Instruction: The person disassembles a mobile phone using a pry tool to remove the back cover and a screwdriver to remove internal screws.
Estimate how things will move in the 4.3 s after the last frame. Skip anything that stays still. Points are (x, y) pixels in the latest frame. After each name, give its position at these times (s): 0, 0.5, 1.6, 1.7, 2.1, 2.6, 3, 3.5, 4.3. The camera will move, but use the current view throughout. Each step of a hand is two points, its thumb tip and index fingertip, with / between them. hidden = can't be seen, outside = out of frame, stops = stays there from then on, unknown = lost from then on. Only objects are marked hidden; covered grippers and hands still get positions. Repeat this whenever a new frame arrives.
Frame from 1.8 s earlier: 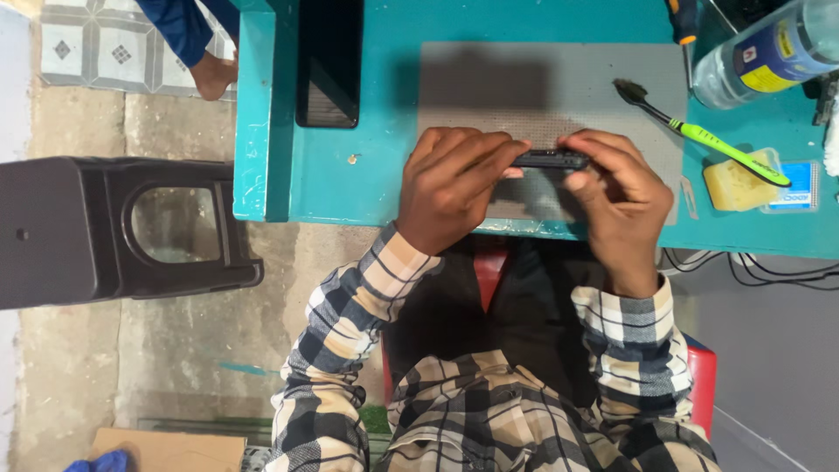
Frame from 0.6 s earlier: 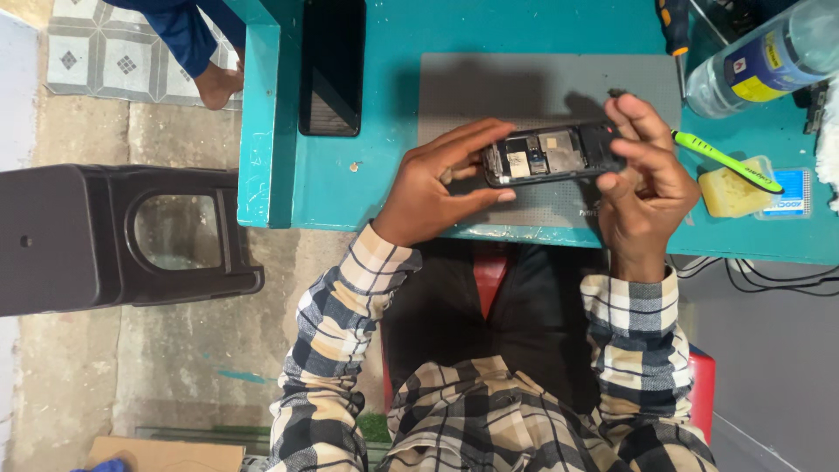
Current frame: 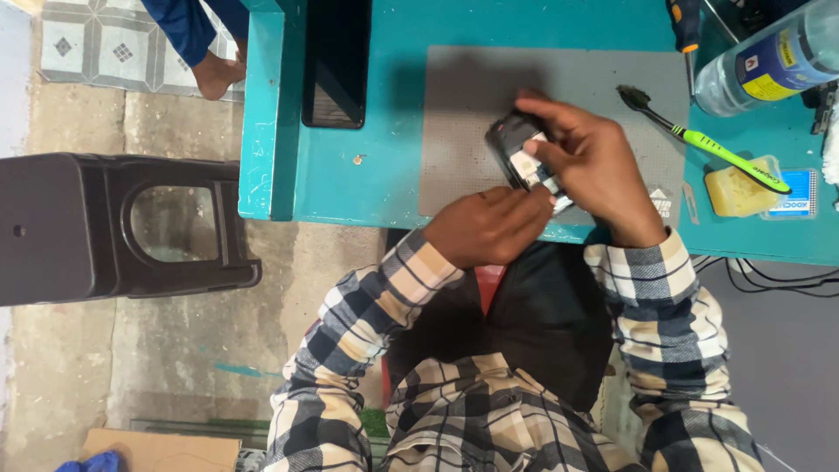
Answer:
left hand: (532, 219)/(540, 203) (535, 223)/(555, 206) (415, 115)/(417, 95) (418, 113)/(418, 95) (415, 111)/(418, 101) (416, 110)/(413, 102) (417, 111)/(413, 102) (411, 109)/(408, 104) (396, 119)/(389, 116)
right hand: (526, 149)/(520, 100) (505, 165)/(511, 80) (664, 49)/(667, 3) (666, 48)/(666, 2) (651, 60)/(658, 20) (656, 44)/(651, 17) (653, 39)/(648, 10) (646, 44)/(645, 12) (652, 40)/(650, 8)

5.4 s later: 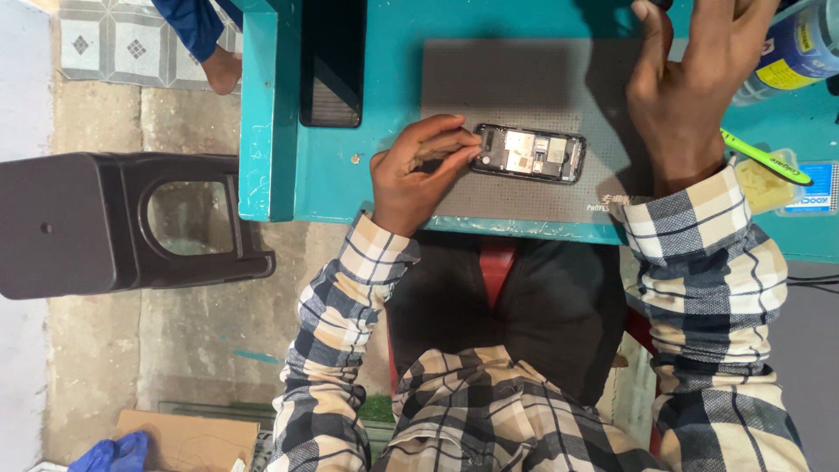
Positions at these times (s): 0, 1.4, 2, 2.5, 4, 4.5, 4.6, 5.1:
black and orange screwdriver: hidden (623, 188) (619, 196) (618, 200) (604, 182) (588, 169) (590, 165) (601, 161)
left hand: (475, 152)/(454, 116) (505, 182)/(498, 146) (506, 184)/(501, 154) (506, 184)/(502, 154) (521, 189)/(517, 166) (527, 195)/(525, 164) (527, 195)/(527, 167) (537, 183)/(538, 162)
right hand: (641, 5)/outside (583, 187)/(711, 179) (576, 195)/(690, 193) (576, 197)/(687, 198) (555, 199)/(662, 173) (559, 195)/(625, 147) (561, 190)/(627, 142) (578, 176)/(663, 130)

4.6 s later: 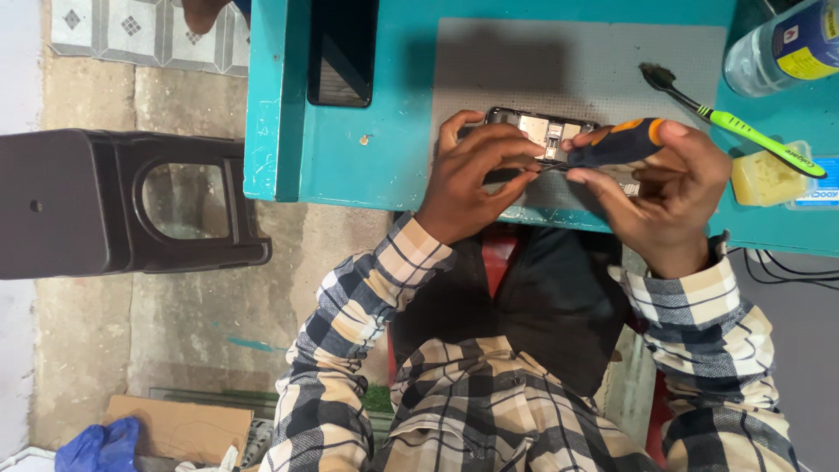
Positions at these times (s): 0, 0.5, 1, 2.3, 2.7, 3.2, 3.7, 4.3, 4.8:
black and orange screwdriver: (607, 147) (619, 143) (626, 119) (607, 109) (607, 81) stops
left hand: (535, 180)/(537, 151) (546, 168)/(550, 146) (522, 133)/(564, 89) (514, 134)/(544, 71) (504, 120)/(522, 69) (444, 94)/(442, 80) (433, 90)/(434, 72) (434, 93)/(438, 86) (433, 93)/(428, 89)
right hand: (573, 174)/(651, 121) (592, 160)/(691, 108) (598, 126)/(690, 100) (581, 117)/(646, 84) (573, 99)/(654, 41) (566, 97)/(655, 24) (575, 91)/(649, 28) (569, 98)/(645, 30) (567, 106)/(646, 38)

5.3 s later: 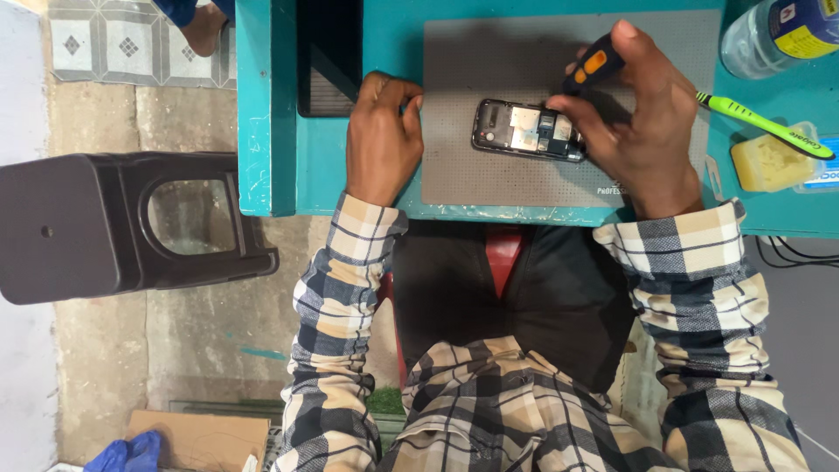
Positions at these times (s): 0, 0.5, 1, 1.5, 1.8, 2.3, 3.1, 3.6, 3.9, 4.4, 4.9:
black and orange screwdriver: (590, 69) (642, 72) (636, 147) (653, 143) (651, 142) (644, 145) (645, 166) (643, 174) (650, 173) (641, 174) (615, 182)
left hand: (414, 102)/(417, 94) (408, 88)/(406, 87) (481, 138)/(488, 137) (504, 163)/(511, 151) (510, 168)/(515, 150) (508, 168)/(519, 154) (519, 185)/(514, 174) (516, 195)/(519, 187) (519, 193)/(521, 181) (521, 186)/(530, 135) (524, 188)/(525, 120)
right hand: (544, 94)/(617, 20) (584, 91)/(723, 36) (590, 155)/(718, 106) (603, 153)/(748, 99) (601, 153)/(739, 109) (596, 160)/(727, 121) (589, 177)/(742, 142) (590, 192)/(740, 162) (596, 186)/(760, 162) (584, 187)/(740, 164) (562, 187)/(710, 162)

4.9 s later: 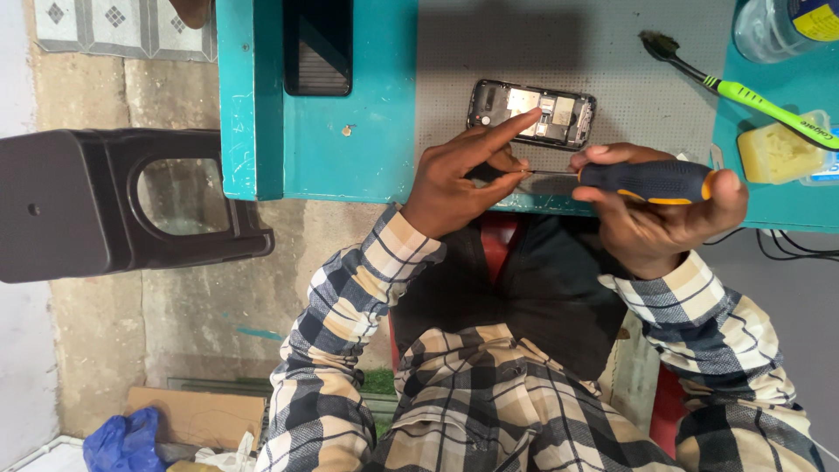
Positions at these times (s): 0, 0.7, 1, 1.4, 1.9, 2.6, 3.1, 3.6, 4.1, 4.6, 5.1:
black and orange screwdriver: (627, 180) (617, 185) (609, 176) (612, 172) (636, 157) (634, 108) (626, 106) (611, 108) (580, 88) (577, 93) (572, 95)
left hand: (527, 180)/(530, 108) (528, 179)/(534, 108) (526, 179)/(530, 106) (534, 178)/(540, 119) (511, 158)/(542, 121) (492, 164)/(527, 100) (493, 161)/(521, 91) (492, 158)/(520, 92) (472, 146)/(493, 77) (468, 142)/(490, 81) (472, 142)/(496, 84)
right hand: (568, 182)/(735, 163) (570, 179)/(705, 176) (590, 168)/(674, 159) (585, 168)/(681, 156) (608, 152)/(722, 155) (588, 127)/(715, 78) (584, 124)/(702, 74) (576, 125)/(679, 68) (554, 121)/(623, 48) (566, 125)/(606, 55) (545, 134)/(594, 58)

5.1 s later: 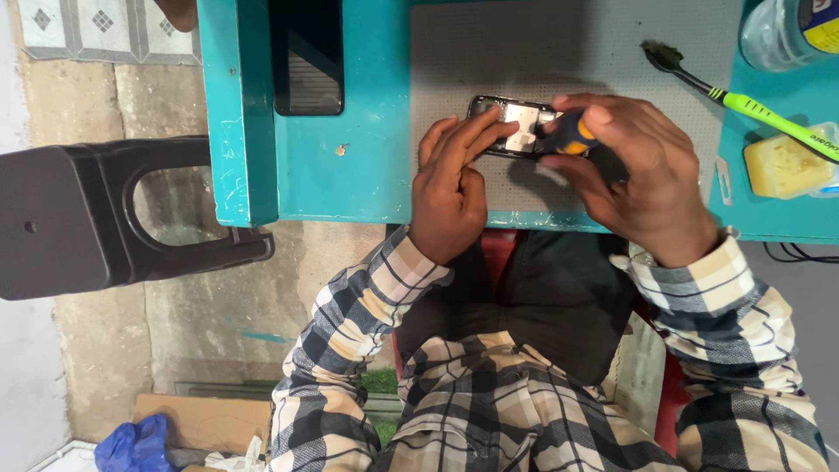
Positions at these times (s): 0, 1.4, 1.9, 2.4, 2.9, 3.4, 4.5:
black and orange screwdriver: (566, 134) (531, 150) (527, 157) (528, 162) (529, 165) (531, 183) (550, 150)
green and black toothbrush: (745, 105) (747, 95) outside hidden hidden hidden hidden
left hand: (466, 166)/(489, 111) (525, 169)/(530, 155) (525, 170)/(530, 154) (523, 172)/(533, 159) (522, 175)/(533, 158) (509, 182)/(523, 168) (477, 146)/(491, 108)
right hand: (541, 165)/(587, 108) (762, 121)/(777, 108) (799, 119)/(809, 110) (804, 153)/(831, 123) (778, 193)/(813, 136) (538, 216)/(523, 192) (538, 183)/(557, 138)

